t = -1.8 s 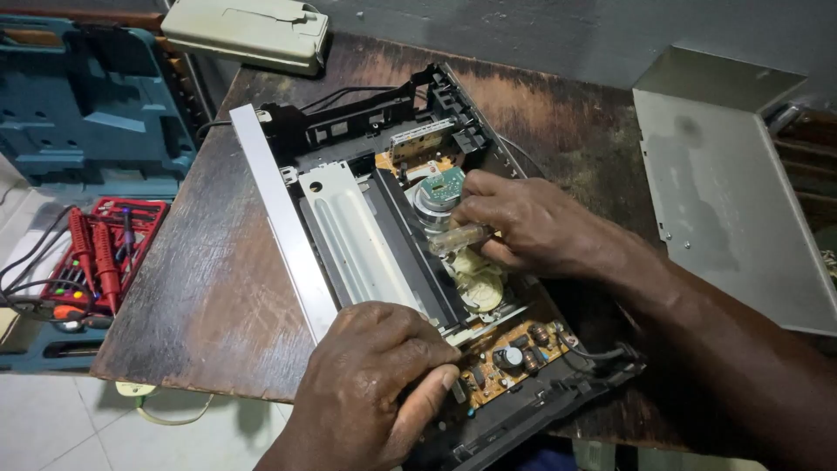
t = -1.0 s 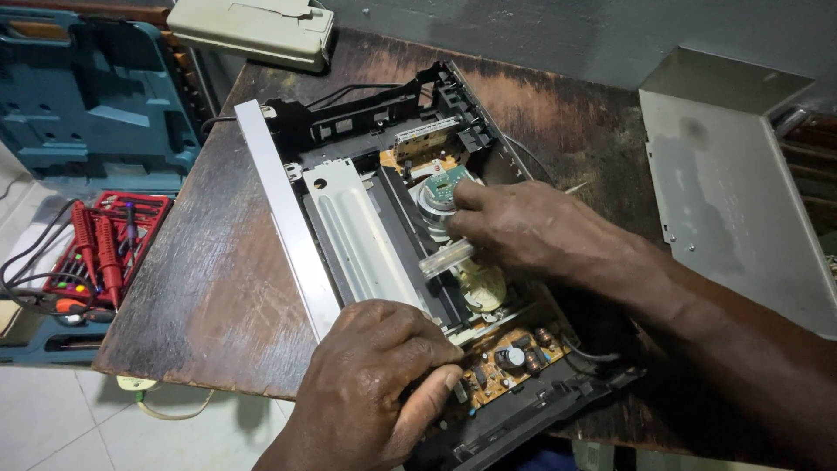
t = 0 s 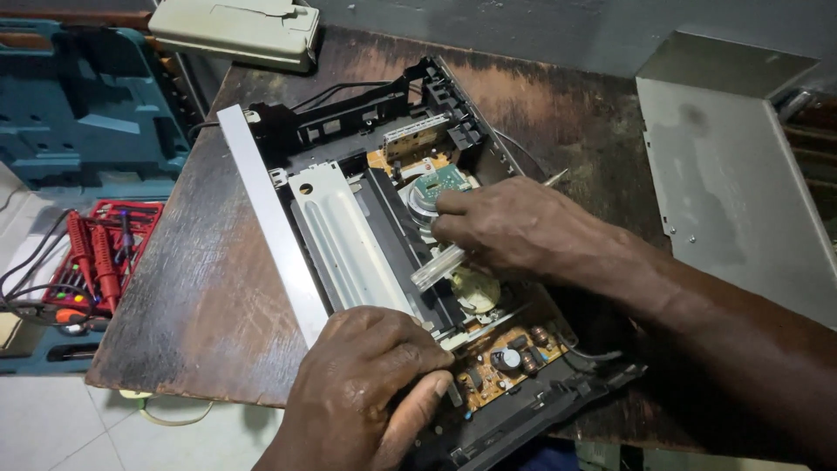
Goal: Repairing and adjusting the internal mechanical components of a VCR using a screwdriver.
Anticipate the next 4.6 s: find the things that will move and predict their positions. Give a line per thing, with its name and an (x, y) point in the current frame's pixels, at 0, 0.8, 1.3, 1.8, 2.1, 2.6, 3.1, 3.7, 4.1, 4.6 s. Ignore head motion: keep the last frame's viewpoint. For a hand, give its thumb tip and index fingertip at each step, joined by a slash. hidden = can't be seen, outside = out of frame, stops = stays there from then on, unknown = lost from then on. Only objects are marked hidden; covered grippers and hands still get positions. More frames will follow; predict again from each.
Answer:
clear-handled screwdriver: (488, 229) (489, 224) (487, 222) (647, 132) (690, 184) (621, 213) (671, 198) (674, 195) (685, 194) (688, 200)
left hand: (449, 374)/(453, 360) (451, 370)/(453, 356) (452, 373)/(455, 357) (449, 327)/(445, 318) (451, 243)/(428, 239) (458, 249)/(437, 243) (472, 254)/(450, 222) (524, 281)/(511, 276) (525, 252)/(510, 250) (507, 248)/(503, 248)
right hand: (458, 242)/(457, 235) (467, 262)/(456, 236) (455, 232)/(459, 243) (627, 123)/(589, 130) (748, 150)/(641, 143) (648, 180)/(570, 186) (745, 169)/(648, 192) (726, 162)/(639, 186) (742, 163)/(651, 185) (739, 165)/(656, 197)

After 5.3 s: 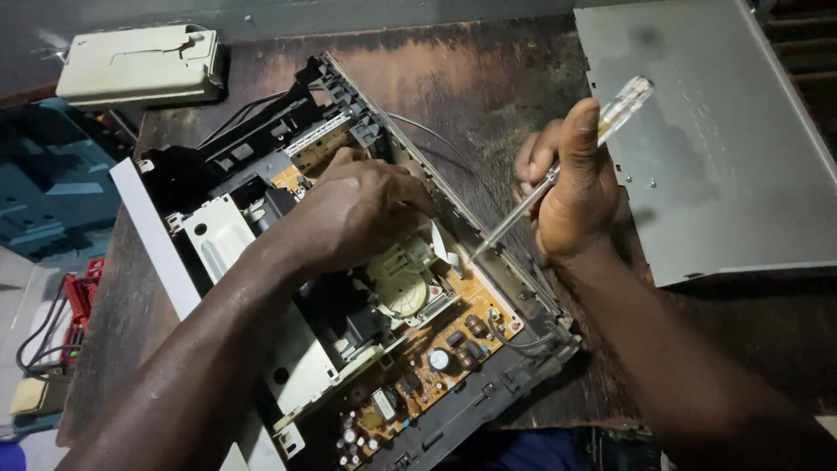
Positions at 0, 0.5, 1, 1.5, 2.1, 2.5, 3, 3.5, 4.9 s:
left hand: (412, 224)/(426, 225) (442, 274)/(439, 272) (463, 252)/(439, 269) (465, 252)/(441, 252) (452, 259)/(428, 282) (468, 274)/(431, 290) (484, 274)/(438, 284) (355, 205)/(363, 182) (359, 224)/(365, 145)
right hand: (599, 109)/(534, 169) (580, 102)/(532, 169) (582, 104)/(539, 169) (587, 106)/(541, 169) (590, 103)/(542, 168) (586, 103)/(542, 167) (589, 101)/(544, 166) (587, 102)/(543, 166) (580, 102)/(533, 168)

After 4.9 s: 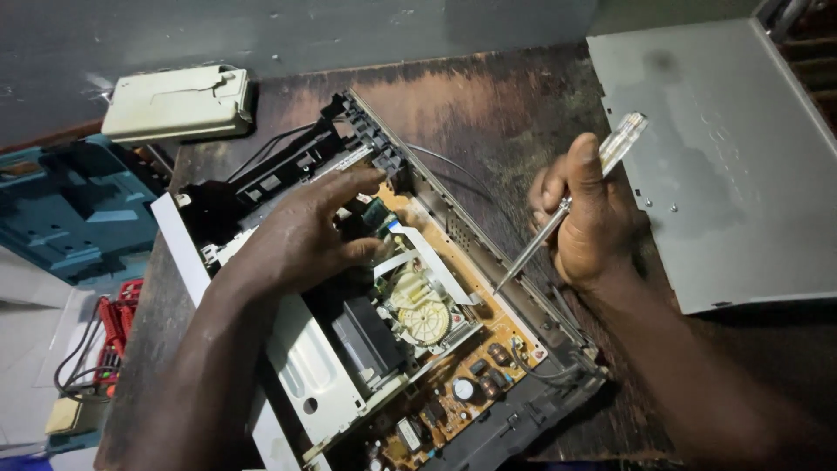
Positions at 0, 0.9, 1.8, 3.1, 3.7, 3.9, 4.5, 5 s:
clear-handled screwdriver: (569, 203) (563, 203) (529, 213) (516, 222) stops
left hand: (381, 255)/(387, 179) (325, 218)/(351, 183) (251, 184)/(250, 129) (306, 191)/(320, 182) (279, 166)/(290, 178) (280, 165)/(290, 182) (316, 199)/(322, 215) (309, 194)/(329, 203)
right hand: (597, 139)/(552, 200) (595, 144)/(546, 203) (505, 209)/(502, 205) (526, 208)/(497, 222) (531, 207)/(498, 222) (528, 206)/(495, 223) stops

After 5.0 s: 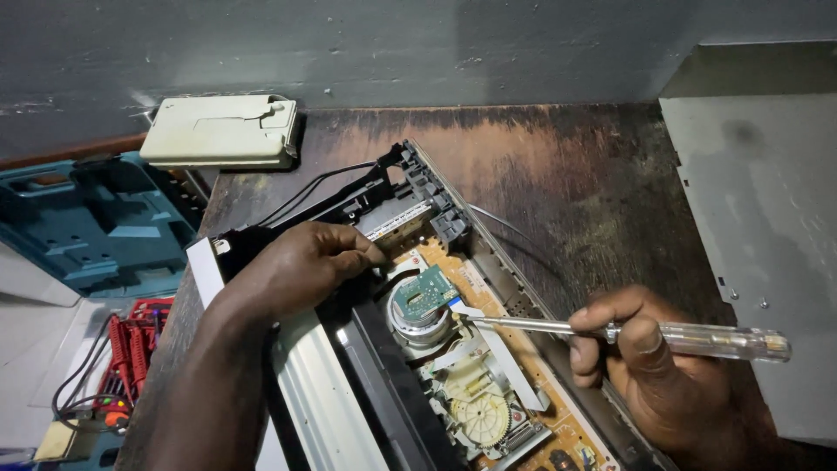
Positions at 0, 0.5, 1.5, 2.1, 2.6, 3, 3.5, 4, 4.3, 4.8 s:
clear-handled screwdriver: (620, 332) (622, 333) (618, 332) (488, 277) (458, 280) (465, 282) (461, 276) stops
left hand: (365, 259)/(385, 270) (364, 276)/(407, 251) (392, 290)/(401, 283) (391, 301)/(400, 293) (373, 297)/(405, 306) (367, 284)/(398, 291) (356, 279)/(412, 245) (356, 281)/(415, 227) (359, 280)/(418, 222) (363, 284)/(417, 214)
right hand: (639, 325)/(580, 327) (637, 327)/(578, 331) (591, 333)/(576, 322) (460, 307)/(457, 269) (446, 307)/(431, 281) (444, 305)/(435, 282) (445, 304)/(438, 277) (440, 308)/(436, 281) stops

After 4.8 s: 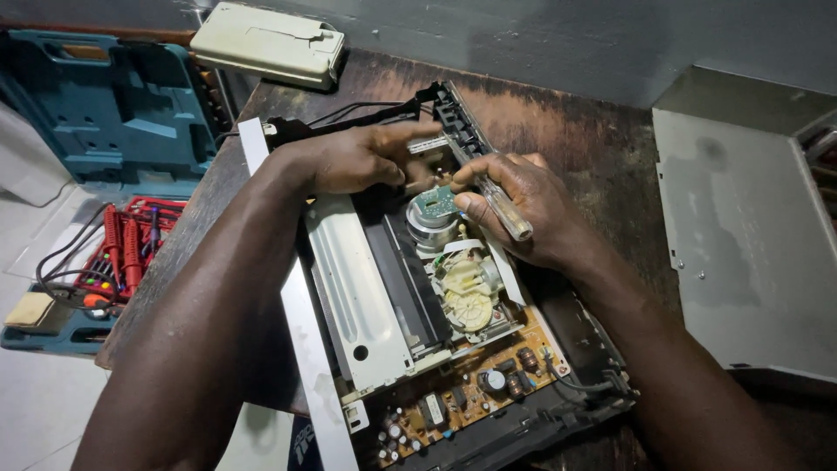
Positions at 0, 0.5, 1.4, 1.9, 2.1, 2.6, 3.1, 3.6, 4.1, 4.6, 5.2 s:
clear-handled screwdriver: (481, 181) (487, 180) (488, 178) (489, 178) (490, 178) (493, 174) (492, 175) (492, 175) (501, 174) (516, 210) (504, 219)
left hand: (394, 181)/(451, 133) (409, 178)/(443, 148) (425, 151)/(439, 138) (425, 146)/(440, 128) (426, 144)/(437, 138) (431, 145)/(441, 151) (431, 149)/(442, 157) (429, 154)/(438, 153) (433, 154)/(446, 164) (433, 164)/(440, 175) (431, 161)/(431, 183)
right hand: (460, 200)/(461, 180) (463, 192)/(463, 176) (466, 191)/(464, 175) (464, 191)/(464, 173) (463, 188)/(462, 171) (473, 184)/(471, 170) (471, 182)/(468, 169) (471, 185)/(470, 170) (464, 178)/(455, 170) (479, 212)/(474, 206) (471, 208)/(474, 221)

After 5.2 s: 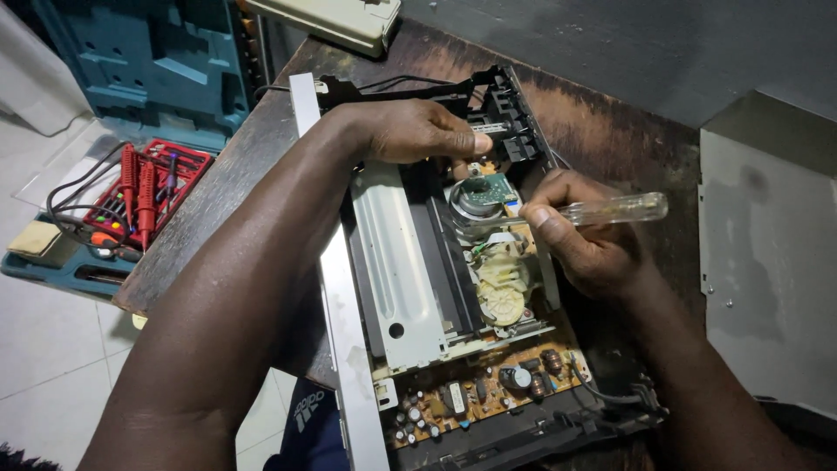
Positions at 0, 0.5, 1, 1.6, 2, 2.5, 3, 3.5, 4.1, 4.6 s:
clear-handled screwdriver: (560, 216) (565, 218) (553, 224) (567, 219) (555, 226) (635, 197) (641, 183) (644, 179) (647, 180) (624, 175)
left hand: (490, 145)/(479, 169) (490, 144)/(476, 170) (491, 144)/(479, 167) (490, 146)/(477, 167) (490, 146)/(479, 167) (485, 162)/(483, 165) (472, 198)/(481, 169) (504, 234)/(517, 168) (491, 237)/(532, 155) (473, 235)/(522, 157)
right hand: (528, 200)/(525, 214) (529, 206)/(526, 216) (520, 216)/(518, 227) (532, 208)/(532, 224) (518, 217)/(522, 233) (613, 167)/(595, 192) (648, 148)/(610, 178) (643, 148)/(604, 179) (640, 149)/(602, 178) (609, 143)/(583, 180)

